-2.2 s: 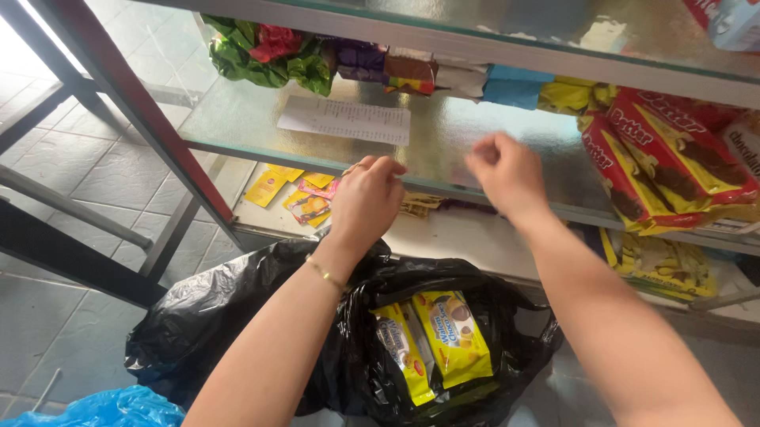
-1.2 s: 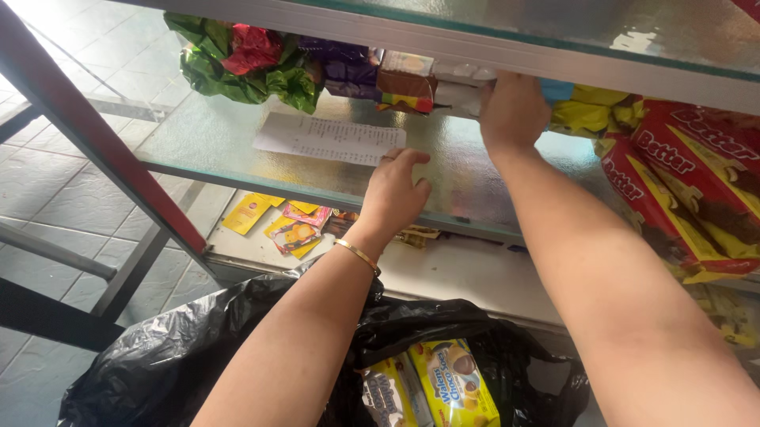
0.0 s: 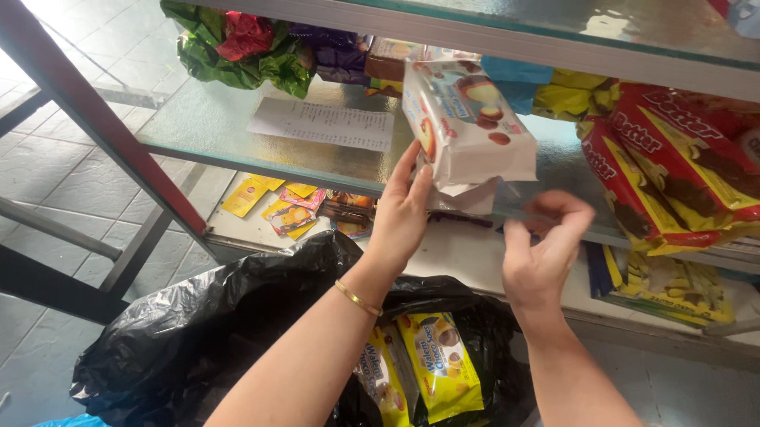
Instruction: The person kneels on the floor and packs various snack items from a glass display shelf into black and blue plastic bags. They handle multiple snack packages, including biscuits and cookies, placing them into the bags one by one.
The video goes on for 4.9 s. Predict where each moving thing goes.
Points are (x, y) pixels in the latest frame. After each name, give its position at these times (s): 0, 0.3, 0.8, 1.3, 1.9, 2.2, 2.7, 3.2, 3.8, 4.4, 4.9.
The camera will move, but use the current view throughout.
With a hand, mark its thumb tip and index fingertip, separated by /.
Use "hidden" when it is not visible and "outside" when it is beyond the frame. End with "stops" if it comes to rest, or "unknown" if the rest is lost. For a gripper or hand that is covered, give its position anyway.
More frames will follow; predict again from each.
black plastic bag with handles: (457, 350) (457, 350) (457, 350) (430, 353) (432, 359) (434, 365) (422, 371) (417, 373) (419, 341) (415, 320) (416, 321)
white Walens snack pack: (467, 119) (458, 107) (501, 234) (454, 389) (434, 330) stops
white Walens snack pack: (465, 198) (468, 178) (432, 159) (432, 159) (432, 159) (432, 159) (450, 152) (444, 341) (386, 333) stops
left hand: (428, 172)/(419, 144) (428, 179)/(417, 142) (413, 259)/(419, 239) (382, 304)/(383, 279) (392, 305)/(396, 284) (384, 305)/(387, 291) (370, 306)/(373, 275) (354, 295)/(375, 269) (359, 283)/(376, 259) (360, 283)/(374, 257) (359, 279)/(371, 243)
right hand: (505, 216)/(541, 190) (430, 170)/(505, 122) (541, 301)/(574, 290) (502, 413)/(519, 406) (452, 368)/(461, 362) (466, 295)/(491, 267) (405, 181)/(473, 158) (500, 384)/(501, 333) (416, 236)/(419, 230) (416, 81)/(404, 85) (423, 88)/(409, 97)

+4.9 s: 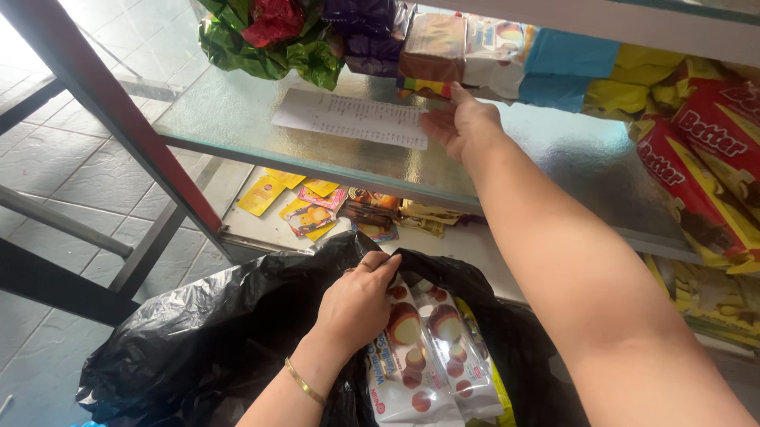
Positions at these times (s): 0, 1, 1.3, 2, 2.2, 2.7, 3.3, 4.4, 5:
black plastic bag with handles: (445, 344) (453, 387) (445, 396) (454, 407) (458, 409) (490, 415) (464, 354) (439, 373) (439, 373)
white Walens snack pack: (404, 362) (404, 362) (404, 362) (404, 362) (404, 362) (404, 362) (404, 362) (422, 324) (368, 327)
brown biscuit pack: (432, 55) (471, 130) (484, 166) (406, 409) outside hidden hidden hidden hidden
white Walens snack pack: (495, 57) (495, 57) (495, 57) (495, 57) (495, 57) (495, 57) (492, 61) (571, 401) (449, 372)
left hand: (385, 297)/(399, 257) (375, 318)/(401, 294) (347, 365)/(370, 334) (321, 350)/(323, 306) (319, 356)/(316, 284) (355, 350)/(360, 274) (380, 302)/(387, 251) (462, 404)/(455, 348) (409, 404)/(373, 329)
right hand: (458, 86)/(442, 96) (440, 175)/(502, 120) (488, 202)/(514, 167) (437, 411)/(417, 364) outside/(428, 373) (381, 384)/(373, 359) (504, 85)/(491, 93) outside/(628, 426) (467, 407)/(488, 350)

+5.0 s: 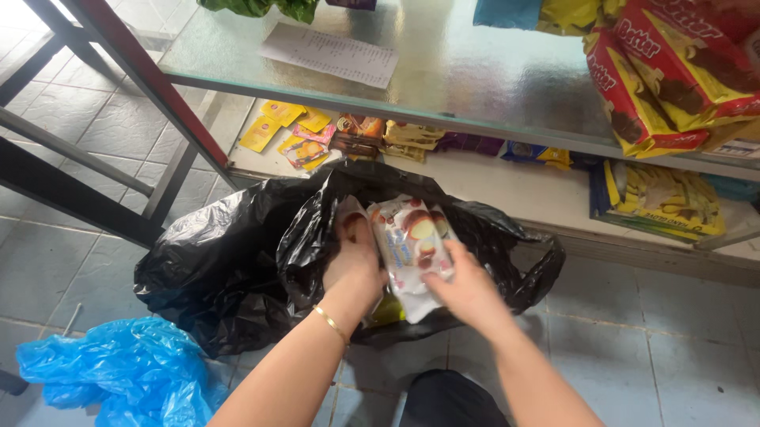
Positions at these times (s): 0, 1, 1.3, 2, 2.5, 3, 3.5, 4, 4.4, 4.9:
blue Walens snack pack: hidden outside outside outside (544, 6) (551, 27) (535, 232) (482, 261) (488, 241) (509, 245)
blue Walens snack pack: (507, 14) (495, 13) (501, 14) (514, 102) (484, 117) (482, 128) (362, 174) (383, 244) (406, 234) (403, 217)
left hand: (383, 279)/(356, 227) (435, 188)/(425, 159) (438, 160)/(426, 129) (500, 68)/(472, 51) (475, 99)/(459, 116) (479, 107)/(477, 114) (358, 201)/(335, 185) (355, 253)/(345, 240) (385, 250)/(363, 217) (444, 246)/(419, 201)
right hand: (426, 278)/(446, 239) outside outside (542, 105)/(584, 92) (491, 70)/(569, 52) (531, 97)/(577, 81) (576, 247)/(522, 209) (495, 262)/(503, 248) (470, 258)/(501, 226) (495, 217)/(512, 217)

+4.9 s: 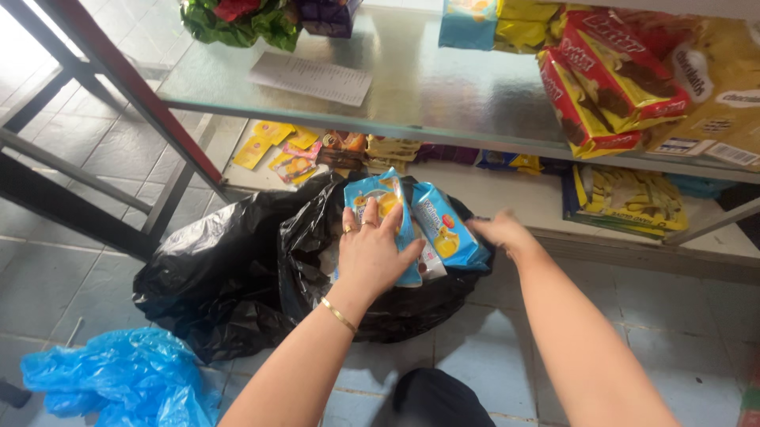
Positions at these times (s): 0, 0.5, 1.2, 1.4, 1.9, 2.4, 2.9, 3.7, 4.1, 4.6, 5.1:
black plastic bag with handles: (386, 267) (406, 256) (401, 243) stops
blue Walens snack pack: (382, 219) (414, 211) (451, 240) (452, 234) (461, 238) (460, 230) stops
blue Walens snack pack: (468, 25) (468, 25) (468, 25) (468, 25) (478, 19) (443, 116) (398, 226) (413, 200) stops
yellow Walens Choco Soes pack: (522, 36) (522, 36) (522, 36) (522, 36) (522, 36) (522, 36) (522, 36) (522, 36) (522, 36) (543, 10) (513, 40)
stack of red Better biscuit packs: (609, 85) (609, 85) (609, 85) (609, 85) (609, 85) (609, 85) (609, 85) (609, 85) (609, 85) (636, 74) (644, 65)
left hand: (421, 246)/(398, 205) (455, 252)/(434, 196) (476, 251)/(461, 198) (474, 254)/(461, 210) (460, 254)/(452, 216) (369, 191)/(370, 176) (352, 209)/(340, 198) (475, 153)/(468, 122) (512, 42)/(512, 47) (518, 29)/(520, 35) (487, 63)/(488, 70)
right hand: (476, 222)/(493, 221) (512, 182)/(505, 157) (511, 152)/(558, 129) (491, 89)/(500, 86) (495, 42)/(483, 46) (512, 151)/(497, 142) (431, 269)/(424, 276) (512, 110)/(512, 107) (542, 64)/(540, 61) (528, 62)/(527, 56) (538, 79)/(554, 65)

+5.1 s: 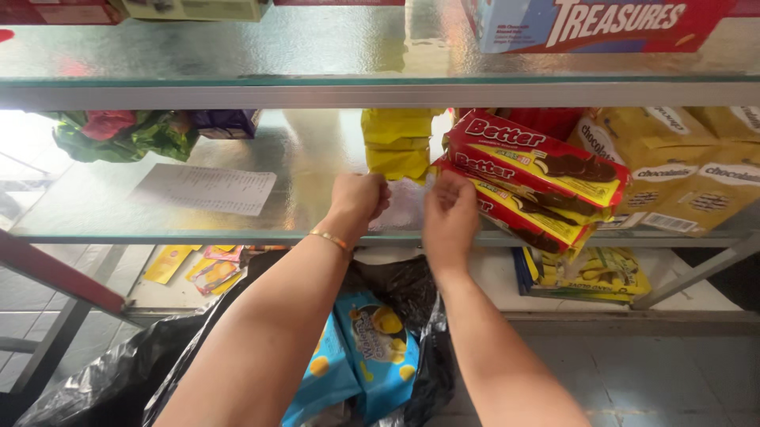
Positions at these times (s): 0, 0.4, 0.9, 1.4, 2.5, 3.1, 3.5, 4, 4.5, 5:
black plastic bag with handles: (344, 353) (344, 353) (344, 353) (344, 353) (344, 353) (344, 353) (344, 353) (328, 389) (337, 383) (316, 401)
yellow Walens Choco Soes pack: (398, 119) (383, 150) (352, 207) (380, 224) (338, 389) outside stops
yellow Walens Choco Soes pack: (397, 140) (374, 182) (353, 208) (369, 243) outside (186, 417) (217, 415) (217, 414) outside outside
yellow Walens Choco Soes pack: (398, 164) (373, 225) (348, 271) (367, 314) hidden outside outside outside stops
stack of red Better biscuit packs: (531, 180) (525, 198) (515, 211) stops
left hand: (383, 181)/(385, 187) (359, 239)/(361, 249) (363, 286)/(361, 295) (327, 237)/(375, 258) outside outside/(185, 393) (204, 391)/(174, 385) outside outside outside
right hand: (434, 195)/(447, 179) (441, 209)/(463, 182) (326, 216)/(399, 158) (403, 253)/(460, 214) (379, 380)/(398, 351) outside/(231, 407) (262, 402)/(270, 379) (264, 404)/(293, 364) outside/(259, 395) outside/(262, 378)

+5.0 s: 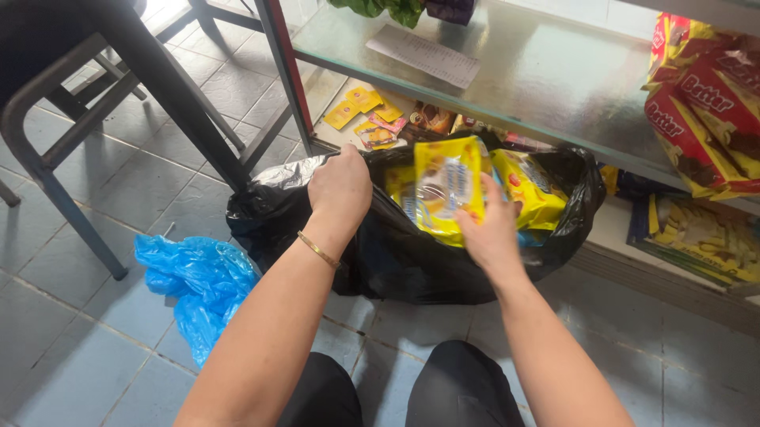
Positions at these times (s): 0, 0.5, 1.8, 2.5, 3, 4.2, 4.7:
black plastic bag with handles: (457, 237) (478, 234) (468, 238) (450, 238) (459, 231) outside outside
blue Walens snack pack: (502, 176) (502, 176) (549, 205) (473, 196) stops
yellow Walens Choco Soes pack: (450, 190) (440, 186) (473, 182) (430, 203) stops
left hand: (358, 166)/(352, 163) (417, 150)/(414, 150) (400, 173)/(408, 170) (370, 160)/(376, 163) (399, 164)/(377, 141) unknown
right hand: (459, 213)/(480, 177) (447, 191)/(465, 188) (457, 205)/(496, 175) (552, 184)/(568, 170) (543, 167)/(545, 175) outside outside

